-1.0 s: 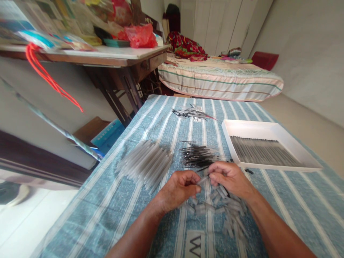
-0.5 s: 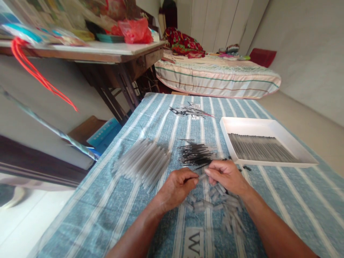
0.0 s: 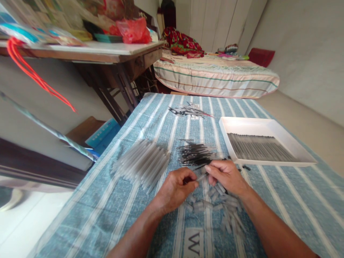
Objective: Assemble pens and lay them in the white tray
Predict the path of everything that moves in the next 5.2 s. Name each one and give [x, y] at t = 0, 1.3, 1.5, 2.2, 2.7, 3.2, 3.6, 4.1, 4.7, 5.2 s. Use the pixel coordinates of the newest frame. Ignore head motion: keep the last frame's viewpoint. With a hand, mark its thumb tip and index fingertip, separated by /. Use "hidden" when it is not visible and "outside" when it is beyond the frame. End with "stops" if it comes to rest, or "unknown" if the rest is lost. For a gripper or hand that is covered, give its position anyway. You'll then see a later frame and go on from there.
translucent grey pen barrel: [200, 178] [176, 167] [176, 167] [179, 169] [179, 167] [180, 169] [179, 167] [182, 167] [181, 165] [239, 134]
translucent grey pen cap: hidden hidden [192, 198] [196, 188] [196, 184] [196, 183] [192, 178] [193, 176] [188, 173] hidden
small black pen end plug: hidden [165, 149] [163, 150] [165, 151] [163, 151] [164, 152] [163, 151] [164, 152] [168, 150] [233, 121]
left hand: [198, 183]/[197, 187] [177, 158]/[175, 158] [176, 157]/[174, 158] [180, 159]/[177, 160] [179, 159]/[175, 160] [181, 160]/[178, 162] [180, 159]/[178, 161] [182, 160]/[179, 162] [185, 160]/[183, 163] [181, 157]/[179, 158]
right hand: [206, 167]/[211, 180] [193, 196]/[199, 199] [192, 199]/[197, 201] [197, 190]/[200, 194] [197, 186]/[200, 189] [197, 186]/[199, 188] [195, 182]/[196, 186] [196, 181]/[196, 186] [192, 177]/[193, 184] [243, 142]/[242, 147]

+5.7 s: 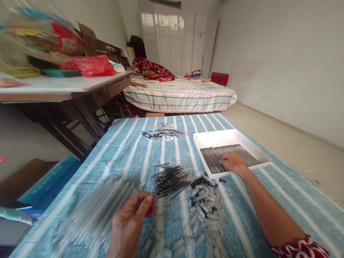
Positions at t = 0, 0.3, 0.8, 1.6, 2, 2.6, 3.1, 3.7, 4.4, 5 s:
translucent grey pen barrel: hidden hidden hidden [138, 197] [151, 204] [160, 211] [167, 214] [157, 206] [167, 212] [172, 214]
thin black ink refill: hidden hidden hidden hidden [180, 192] [178, 192] [173, 205] hidden hidden hidden
small black pen end plug: hidden hidden hidden hidden hidden hidden hidden hidden [193, 200] [186, 202]
left hand: [155, 196]/[155, 198] [150, 195]/[150, 196] [139, 202]/[141, 205] [144, 205]/[146, 213] [157, 203]/[157, 205] [167, 213]/[170, 206] [171, 215]/[175, 210] [159, 209]/[161, 199] [168, 215]/[174, 201] [172, 217]/[178, 206]
right hand: [221, 161]/[222, 164] [220, 160]/[222, 165] [223, 162]/[225, 165] [187, 196]/[188, 201] [189, 196]/[186, 198] [189, 187]/[187, 193] [179, 202]/[177, 204] [198, 209]/[197, 212] [196, 203]/[198, 203] [185, 205]/[188, 204]

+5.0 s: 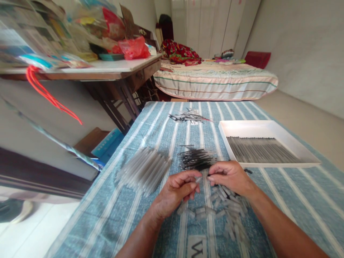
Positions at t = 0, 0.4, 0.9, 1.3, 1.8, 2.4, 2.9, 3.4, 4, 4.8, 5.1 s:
small black pen end plug: [209, 176] [207, 177] [205, 178] [204, 180] [201, 177] hidden hidden hidden hidden hidden hidden
left hand: [197, 184]/[202, 177] [199, 185]/[204, 177] [200, 187]/[205, 178] [200, 189]/[205, 181] [198, 185]/[202, 181] [199, 189]/[202, 187] [201, 190]/[202, 189] [201, 192]/[202, 190] [201, 188]/[200, 190] [199, 185]/[202, 189] [199, 185]/[201, 188]
right hand: [209, 178]/[211, 178] [210, 179]/[209, 177] [207, 182]/[205, 180] [205, 182]/[204, 183] [202, 181]/[200, 178] [203, 181]/[203, 182] [200, 182]/[206, 188] [201, 185]/[205, 188] [199, 184]/[203, 184] [203, 178]/[214, 186] [203, 178]/[216, 186]

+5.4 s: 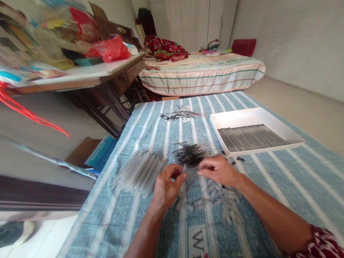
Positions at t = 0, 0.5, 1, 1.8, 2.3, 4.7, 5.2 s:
translucent grey pen barrel: [181, 173] [171, 181] [175, 177] [177, 174] [177, 173] [199, 145] [235, 135]
translucent grey pen cap: hidden hidden [203, 186] [195, 187] [194, 183] hidden hidden
small black pen end plug: hidden [168, 162] [164, 158] [158, 161] [158, 163] [185, 137] [228, 123]
left hand: [185, 174]/[183, 175] [173, 166]/[171, 169] [174, 166]/[171, 166] [173, 166]/[172, 166] [172, 167]/[170, 168] unknown
right hand: [198, 174]/[201, 175] [209, 189]/[210, 192] [205, 189]/[209, 193] [196, 191]/[199, 192] [196, 186]/[199, 189] [210, 152]/[211, 157] [238, 136]/[238, 140]

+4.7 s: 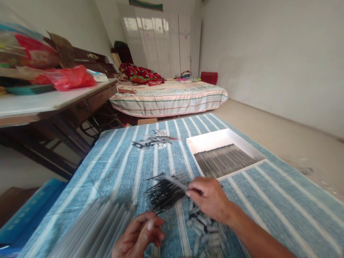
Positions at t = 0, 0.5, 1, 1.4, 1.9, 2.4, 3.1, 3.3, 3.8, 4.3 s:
translucent grey pen barrel: [178, 183] [214, 161] [217, 166] hidden hidden hidden hidden hidden hidden hidden
translucent grey pen barrel: hidden hidden hidden hidden hidden hidden [134, 224] [135, 224] [150, 224] [155, 227]
small black pen end plug: [161, 176] [206, 150] hidden hidden hidden hidden hidden hidden hidden hidden
right hand: [190, 191]/[192, 197] [217, 163]/[218, 166] [218, 164]/[220, 169] [220, 165]/[222, 170] [219, 162]/[224, 165] [187, 199]/[190, 201] [186, 205]/[186, 210] [188, 205]/[186, 210] [187, 206]/[185, 211] [183, 202]/[183, 210]

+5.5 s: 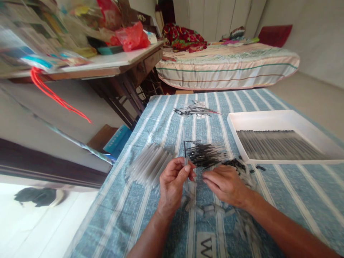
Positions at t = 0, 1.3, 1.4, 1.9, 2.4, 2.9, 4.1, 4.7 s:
translucent grey pen barrel: [187, 168] [190, 167] [191, 167] [194, 171] [200, 174] [202, 176] [205, 179] [205, 181]
small black pen end plug: hidden hidden hidden [222, 178] [213, 172] [212, 171] [211, 175] [210, 178]
left hand: [190, 167]/[188, 164] [193, 169]/[193, 158] [195, 170]/[194, 158] [198, 174]/[199, 164] [203, 180]/[206, 170] [206, 182]/[210, 171] [206, 185]/[211, 174] [207, 187]/[213, 186]
right hand: [206, 179]/[204, 181] [221, 172]/[224, 177] [223, 174]/[226, 179] [225, 180]/[226, 184] [215, 174]/[213, 174] [213, 177]/[212, 170] [212, 177]/[210, 176] [211, 179]/[210, 180]

